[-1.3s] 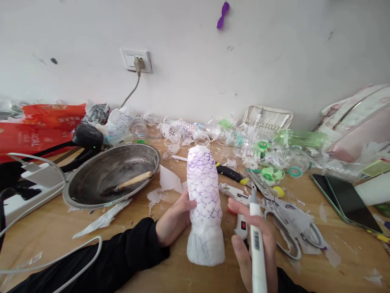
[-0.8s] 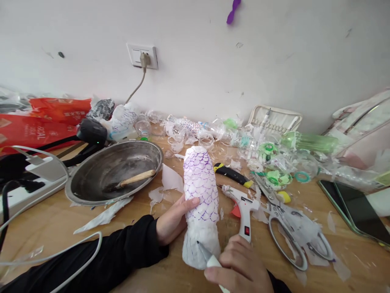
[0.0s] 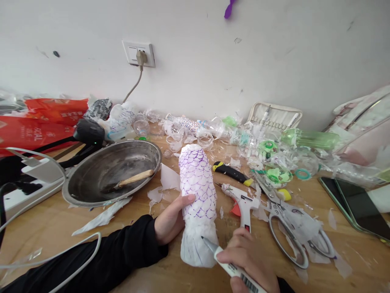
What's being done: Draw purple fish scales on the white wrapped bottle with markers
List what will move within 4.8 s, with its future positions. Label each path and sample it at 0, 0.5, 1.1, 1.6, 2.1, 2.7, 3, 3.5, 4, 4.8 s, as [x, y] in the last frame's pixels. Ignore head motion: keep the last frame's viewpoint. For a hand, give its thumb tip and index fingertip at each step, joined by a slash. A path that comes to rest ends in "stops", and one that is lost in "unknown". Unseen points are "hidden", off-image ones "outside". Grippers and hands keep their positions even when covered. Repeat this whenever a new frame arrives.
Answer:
white marker with purple tip: [239, 274] [244, 287] [250, 270] [241, 270] [258, 267] [279, 279] [245, 265] [261, 284] [237, 279] [240, 270]
left hand: [197, 195]/[205, 189] [198, 196]/[202, 186] [195, 191]/[207, 194] [201, 201]/[203, 191] [200, 202]/[206, 194] [195, 200]/[206, 196] [194, 198]/[207, 197] [196, 193]/[205, 196] [195, 193]/[204, 199] [198, 197]/[205, 191]
right hand: [234, 280]/[217, 260] [246, 279]/[235, 286] [256, 291]/[229, 253] [230, 257]/[224, 256] [243, 253]/[233, 254] [247, 255]/[241, 272] [234, 255]/[222, 248] [242, 269]/[231, 280] [226, 264]/[220, 273] [229, 262]/[218, 257]

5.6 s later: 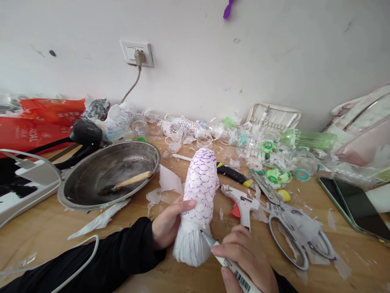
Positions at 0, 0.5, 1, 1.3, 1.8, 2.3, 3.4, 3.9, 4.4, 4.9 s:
white wrapped bottle with purple scales: [198, 205] [198, 203] [198, 203] [199, 203] [199, 205] [200, 205] [203, 210] [203, 215] [213, 232] [215, 235]
white marker with purple tip: [235, 270] [247, 282] [240, 270] [249, 286] [247, 271] [258, 280] [281, 244] [285, 252] [274, 247] [270, 247]
left hand: [197, 201]/[204, 197] [194, 199]/[204, 199] [198, 201]/[205, 195] [195, 200]/[205, 194] [195, 199]/[204, 198] [197, 200]/[208, 200] [200, 214]/[212, 196] [199, 210]/[211, 201] [209, 244]/[216, 212] [206, 261]/[215, 218]
right hand: [226, 262]/[215, 256] [248, 279]/[228, 270] [228, 258]/[217, 252] [241, 271]/[228, 279] [229, 256]/[221, 250] [256, 270]/[236, 271] [269, 223]/[246, 234] [273, 234]/[251, 221] [245, 226]/[257, 222] [243, 225]/[249, 222]

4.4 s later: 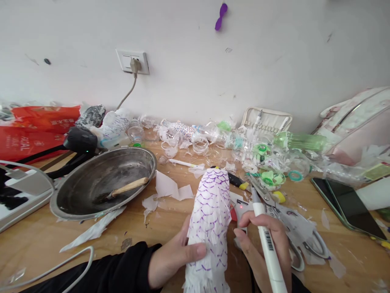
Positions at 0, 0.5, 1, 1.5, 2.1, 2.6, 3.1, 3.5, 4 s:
white marker with purple tip: [268, 248] [265, 248] [270, 249] [269, 249] [268, 250] [267, 254] [263, 249] [265, 251] [267, 257]
left hand: [205, 249]/[212, 217] [202, 266]/[212, 222] [203, 266]/[212, 221] [203, 265]/[212, 221] [204, 266]/[213, 222] [204, 264]/[213, 222] [205, 261]/[213, 219] [204, 257]/[212, 218] [194, 226]/[218, 251]
right hand: [240, 229]/[251, 225] [238, 228]/[244, 224] [248, 235]/[253, 234] [243, 233]/[251, 231] [243, 236]/[250, 234] [243, 238]/[249, 236] [240, 232]/[243, 230] [243, 241]/[249, 239] [244, 251]/[254, 248]

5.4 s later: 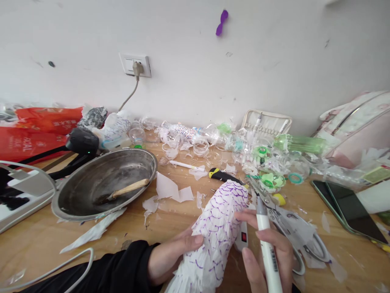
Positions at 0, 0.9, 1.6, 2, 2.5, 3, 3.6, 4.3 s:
white marker with purple tip: [269, 255] [252, 263] [249, 266] [245, 265] [239, 263] [237, 264] [235, 263] [249, 273]
left hand: [207, 239]/[224, 233] [206, 240]/[221, 220] [202, 233]/[221, 226] [205, 235]/[223, 219] [200, 230]/[219, 215] [195, 205]/[222, 216] [200, 214]/[224, 216] [207, 223]/[223, 220]
right hand: [246, 245]/[256, 240] [233, 263]/[233, 257] [232, 263]/[233, 262] [231, 259]/[228, 258] [230, 259]/[224, 260] [229, 258]/[223, 264] [226, 259]/[220, 262] [231, 268]/[231, 289]

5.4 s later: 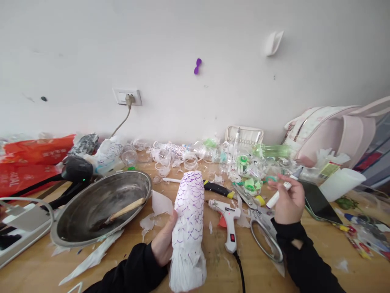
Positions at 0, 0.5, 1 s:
white marker with purple tip: [280, 193] [285, 196] [288, 209]
right hand: [279, 182]/[282, 181] [285, 201]/[278, 196] [315, 184]/[309, 181]

